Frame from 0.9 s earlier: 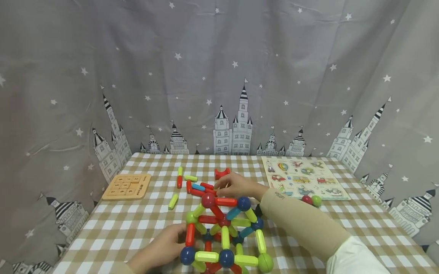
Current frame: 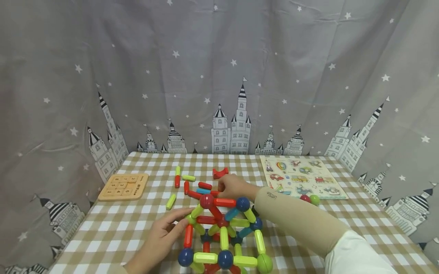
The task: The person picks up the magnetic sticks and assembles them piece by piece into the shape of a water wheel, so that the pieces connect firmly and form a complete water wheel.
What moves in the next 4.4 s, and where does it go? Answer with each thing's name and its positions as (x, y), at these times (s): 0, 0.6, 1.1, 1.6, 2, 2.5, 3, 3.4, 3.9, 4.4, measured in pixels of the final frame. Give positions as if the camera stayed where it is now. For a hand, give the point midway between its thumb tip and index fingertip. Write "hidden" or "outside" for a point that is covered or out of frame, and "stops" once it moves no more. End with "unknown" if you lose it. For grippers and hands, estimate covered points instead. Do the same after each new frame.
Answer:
red magnetic stick: (214, 193) (232, 194) (247, 194) (262, 212) (263, 210) (257, 235) (250, 266) stops
blue magnetic stick: (203, 191) (214, 200) (225, 209) stops
right hand: (211, 196) (225, 205) (235, 196) (249, 213) (250, 213) (247, 245) (244, 260) (244, 264) stops

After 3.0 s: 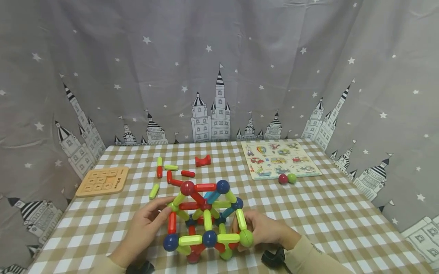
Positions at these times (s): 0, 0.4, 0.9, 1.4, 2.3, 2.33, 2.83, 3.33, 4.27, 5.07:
lime green magnetic stick: (154, 190) (154, 190) (154, 190) (154, 190) (154, 190) (154, 190) (154, 190) (154, 190) (212, 270) (212, 253)
left hand: (166, 202) (166, 201) (166, 201) (166, 201) (167, 201) (167, 201) (158, 194) (148, 190) outside (207, 270)
right hand: (228, 240) (228, 243) (231, 244) (229, 244) (234, 218) (234, 215) (227, 196) stops

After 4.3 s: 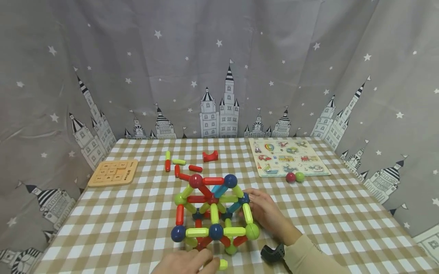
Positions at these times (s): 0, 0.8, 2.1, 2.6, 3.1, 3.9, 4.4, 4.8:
lime green magnetic stick: (219, 264) (218, 248) (214, 248) stops
red magnetic stick: (185, 177) (185, 177) (185, 177) (185, 177) (185, 177) (182, 200) (179, 218) (185, 221)
left hand: (210, 271) (213, 264) (210, 264) (172, 267) unknown

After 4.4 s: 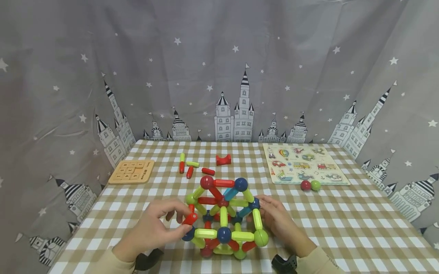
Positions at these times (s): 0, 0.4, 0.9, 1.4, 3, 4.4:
lime green magnetic stick: (182, 158) (182, 158) (182, 158) (182, 158) (182, 158) (191, 164)
red magnetic stick: (190, 173) (190, 173) (190, 173) (190, 171) (215, 224) (215, 224)
red magnetic stick: (182, 167) (182, 167) (182, 167) (182, 167) (182, 167) (185, 158)
left hand: (183, 216) (188, 224) (180, 185) (182, 174) unknown

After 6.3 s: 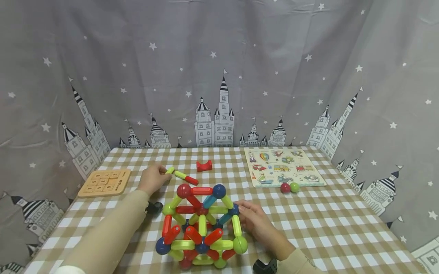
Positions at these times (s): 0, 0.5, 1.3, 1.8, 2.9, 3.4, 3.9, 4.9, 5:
lime green magnetic stick: (169, 172) (188, 191) (234, 236) stops
red magnetic ball: (285, 188) (285, 188) (285, 188) (285, 188) (271, 187) (223, 225) stops
lime green magnetic ball: (294, 187) (294, 187) (294, 187) (294, 187) (294, 187) (294, 187) (294, 187) (236, 206) (231, 208)
right hand: (225, 206) (225, 205) (225, 205) (224, 206) (258, 186) (210, 225) (281, 177) unknown

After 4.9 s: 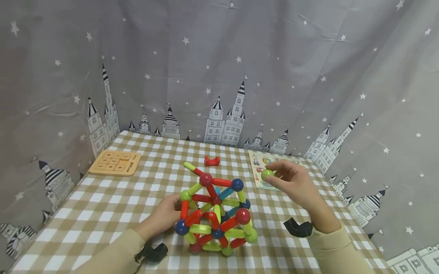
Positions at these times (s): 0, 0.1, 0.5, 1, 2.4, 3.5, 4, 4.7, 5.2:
lime green magnetic stick: (189, 166) (189, 166) (189, 166) (189, 166) (208, 162) (222, 216) stops
red magnetic stick: (199, 172) (199, 172) (199, 172) (199, 172) (199, 172) (199, 172) (199, 172) (189, 165) (198, 195)
lime green magnetic ball: (248, 201) (243, 202) (209, 209) (206, 213) stops
left hand: (186, 208) (186, 207) (187, 207) (177, 191) (211, 162) (233, 219) (186, 158) (188, 169) (199, 195)

